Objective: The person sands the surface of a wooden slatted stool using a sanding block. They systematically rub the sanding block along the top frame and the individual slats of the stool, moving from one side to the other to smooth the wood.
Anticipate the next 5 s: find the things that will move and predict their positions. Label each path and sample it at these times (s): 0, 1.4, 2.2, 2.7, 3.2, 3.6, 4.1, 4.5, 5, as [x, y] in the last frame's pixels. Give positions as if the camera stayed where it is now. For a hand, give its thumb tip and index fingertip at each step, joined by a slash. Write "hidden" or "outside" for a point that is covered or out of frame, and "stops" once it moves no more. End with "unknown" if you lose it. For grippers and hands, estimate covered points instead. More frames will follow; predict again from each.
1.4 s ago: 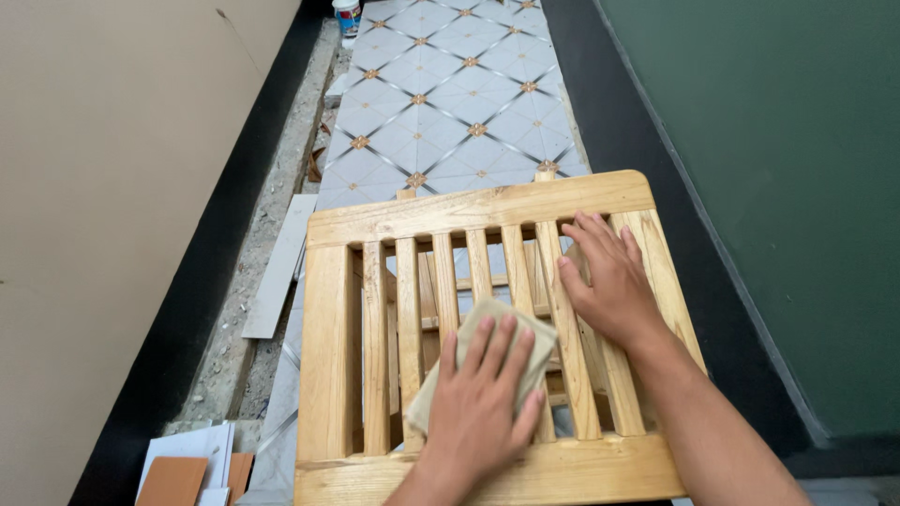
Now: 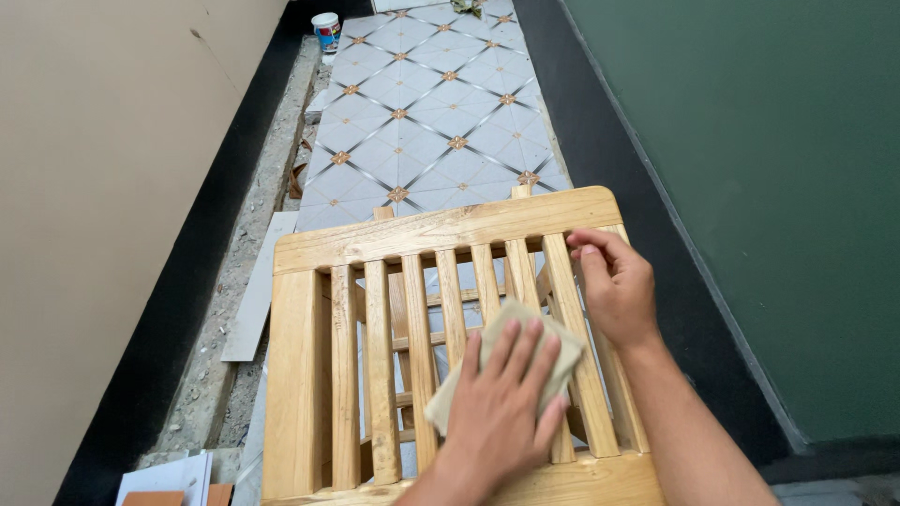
folded beige sanding pad: [506, 370] [551, 306] [569, 412] [564, 437] [586, 295] [582, 294] [637, 394] [565, 219] [610, 462]
left hand: [558, 399]/[548, 336] [605, 324]/[595, 266] [639, 476]/[635, 395] [596, 505]/[607, 476] [437, 461]/[425, 407] [429, 449]/[392, 401] [398, 453]/[351, 408] [404, 452]/[363, 409] [414, 460]/[360, 410]
right hand: [589, 248]/[580, 230] [628, 227]/[621, 214] [560, 271]/[559, 240] [550, 484]/[527, 441] [553, 296]/[562, 248] [544, 305]/[552, 253] [603, 422]/[608, 357] [525, 211]/[540, 172] [577, 497]/[576, 426]

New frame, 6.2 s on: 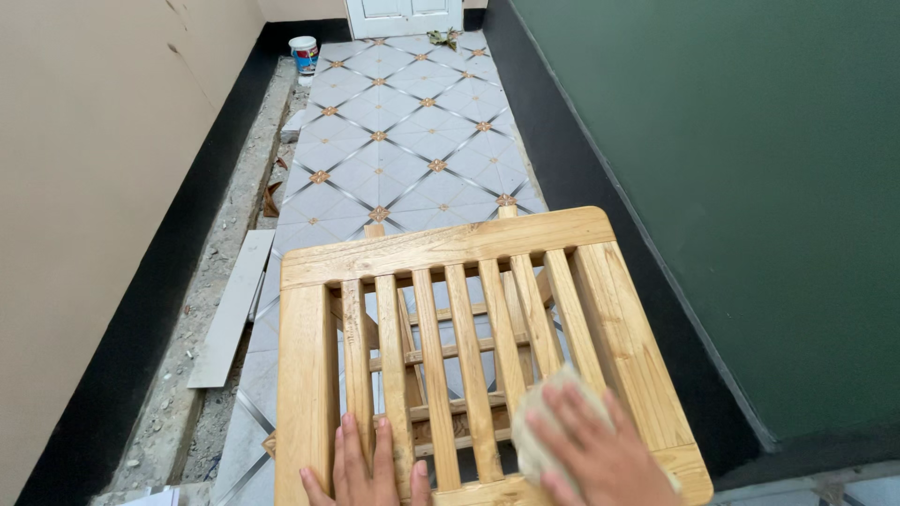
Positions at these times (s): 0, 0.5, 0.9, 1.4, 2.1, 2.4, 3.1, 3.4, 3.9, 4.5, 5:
folded beige sanding pad: [574, 430] [476, 257] [509, 452] [506, 289] [466, 447] [467, 471] [388, 261] [321, 295] [370, 492] [424, 309] [396, 474]
left hand: [418, 464]/[378, 419] [417, 463]/[381, 425] [411, 463]/[381, 422] [420, 467]/[375, 426] [405, 465]/[359, 433] [376, 466]/[313, 430] [309, 467]/[264, 444] [276, 473]/[264, 445] outside/[234, 475] [314, 479]/[323, 472] [310, 470]/[301, 447]
right hand: [547, 470]/[536, 410] [439, 260]/[446, 220] [480, 498]/[466, 438] [476, 302]/[479, 256] [442, 494]/[423, 433] outside/[415, 477] [354, 275]/[360, 232] [277, 317]/[276, 271] outside/[314, 501] [383, 325]/[390, 276] outside/[345, 460]

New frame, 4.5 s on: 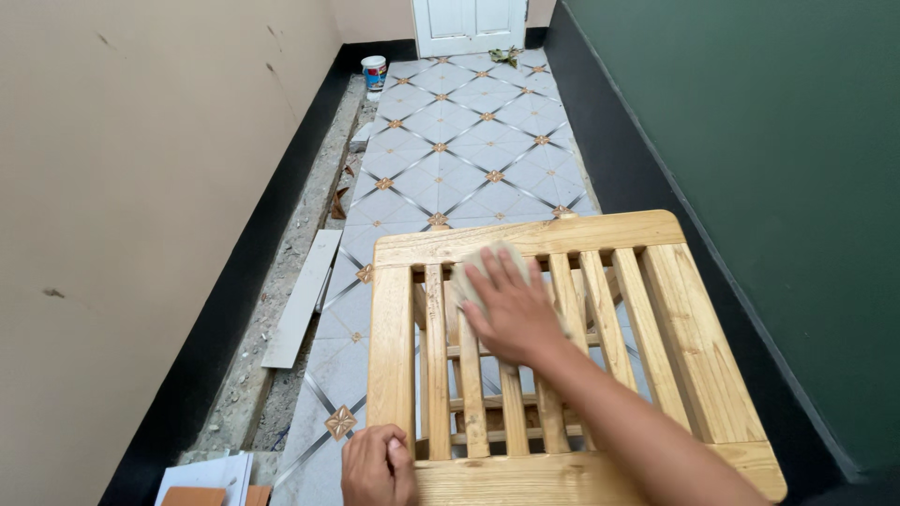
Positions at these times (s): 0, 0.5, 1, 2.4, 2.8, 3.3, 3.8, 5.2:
folded beige sanding pad: [499, 291] [473, 440] [723, 393] [484, 415] [405, 449] [738, 431] [445, 442] [617, 400]
left hand: [393, 442]/[401, 437] [386, 436]/[379, 414] [387, 439]/[356, 430] [353, 450]/[354, 418] [292, 436]/[329, 414] [387, 438]/[366, 414] [270, 446]/[313, 411] [376, 433]/[356, 403]
right hand: [462, 303]/[466, 260] [449, 474]/[429, 422] [684, 395]/[698, 342] [447, 457]/[446, 394] [378, 480]/[362, 451] [699, 454]/[701, 398] [406, 488]/[397, 428] [572, 431]/[570, 370]

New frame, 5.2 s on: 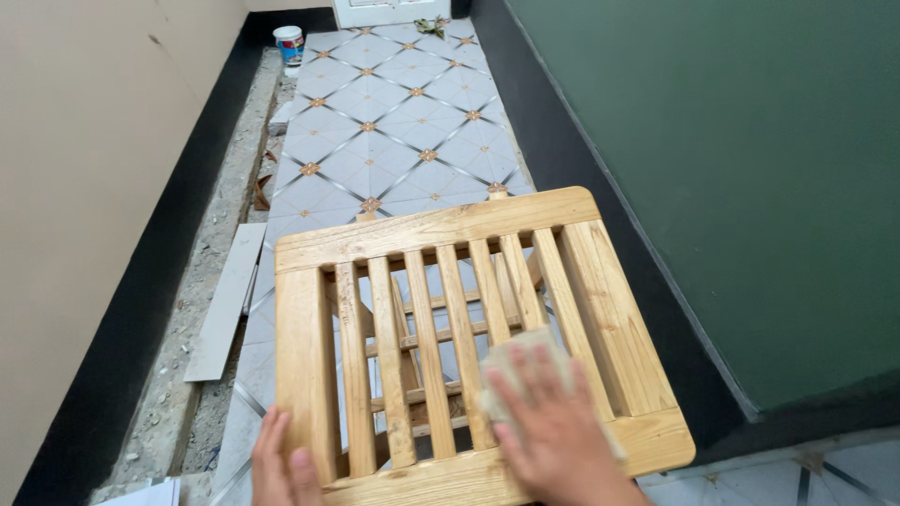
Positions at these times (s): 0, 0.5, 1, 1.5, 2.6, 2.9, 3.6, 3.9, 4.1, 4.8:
folded beige sanding pad: [541, 391] [291, 476] [517, 385] [526, 347] [625, 309] [442, 280] [468, 223] [591, 226] [567, 222] [304, 291]
left hand: [300, 448]/[280, 417] [123, 485]/[185, 440] [336, 451]/[313, 414] [356, 444]/[308, 404] [370, 440]/[348, 401] [359, 442]/[344, 410] [353, 447]/[326, 414] [357, 444]/[311, 415] stops
right hand: [499, 425]/[496, 364] outside/[235, 495] [488, 427]/[479, 368] [492, 378]/[490, 322] [585, 311]/[596, 267] [408, 307]/[411, 260] [431, 232]/[438, 194] [557, 224]/[569, 187] [530, 220]/[537, 186] [266, 320]/[256, 279]

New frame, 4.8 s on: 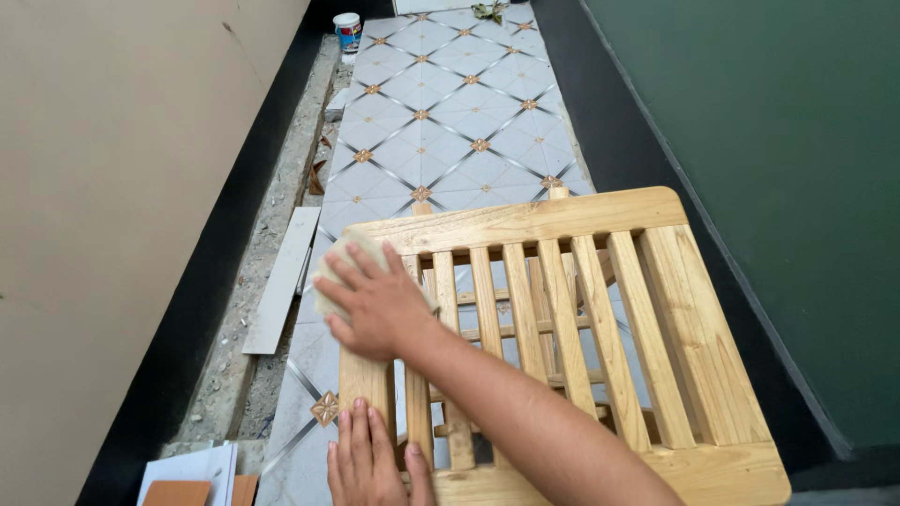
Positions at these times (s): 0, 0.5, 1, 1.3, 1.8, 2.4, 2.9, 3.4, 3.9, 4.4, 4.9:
folded beige sanding pad: [366, 284] [671, 241] [478, 265] [351, 318] [632, 281] [481, 325] [406, 452] [733, 383] [540, 416] [435, 436] [561, 439]
left hand: [412, 448]/[369, 411] [409, 446]/[366, 410] [404, 448]/[368, 435] [406, 450]/[375, 443] [403, 455]/[365, 440] [400, 458]/[347, 433] [357, 485]/[355, 470] [391, 463]/[391, 482] [410, 464]/[418, 437] [494, 464]/[454, 410] [626, 469]/[611, 405]
right hand: [329, 312]/[319, 269] [631, 244]/[639, 200] [440, 287]/[444, 240] [312, 361]/[302, 313] [594, 290]/[597, 245] [442, 357]/[443, 302] outside/[349, 454] [693, 388]/[691, 333] [507, 446]/[508, 387] [597, 428]/[603, 363] [714, 390]/[715, 350]

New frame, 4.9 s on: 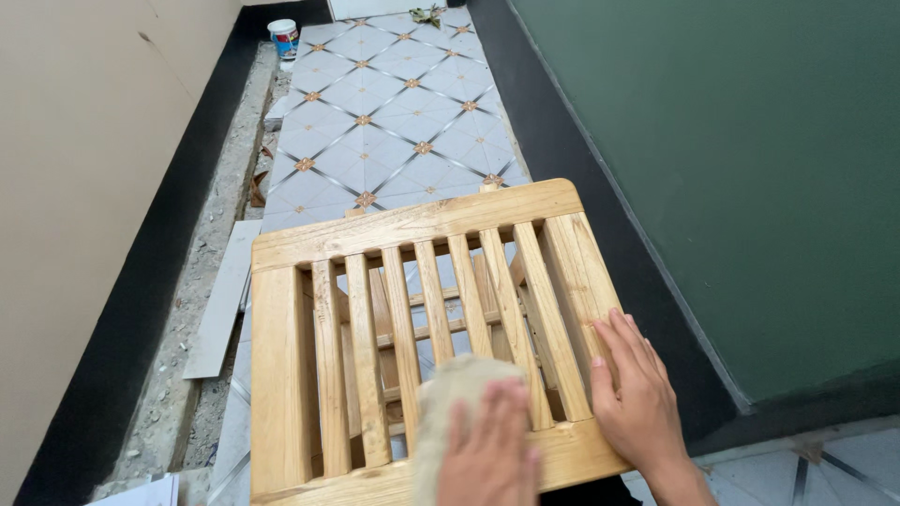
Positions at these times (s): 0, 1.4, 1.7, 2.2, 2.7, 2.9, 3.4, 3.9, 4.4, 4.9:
folded beige sanding pad: [472, 426] [267, 457] [445, 400] [543, 417] [455, 423] [513, 403] [525, 395] [583, 386] [413, 416] [618, 367]
left hand: [533, 447]/[516, 388] [309, 435]/[275, 401] [494, 391]/[472, 340] [561, 489]/[564, 464] [379, 442]/[338, 389] [371, 438]/[342, 393] [379, 438]/[328, 393] [353, 439]/[322, 395] [335, 437]/[311, 396] [343, 436]/[319, 395]
right hand: [601, 362]/[601, 325] [596, 365]/[600, 326] [603, 365]/[607, 325] [549, 441]/[538, 397] [413, 460]/[393, 412] [476, 435]/[456, 381] [489, 404]/[478, 349] [548, 391]/[538, 341] [380, 459]/[359, 410] [590, 372]/[578, 322]

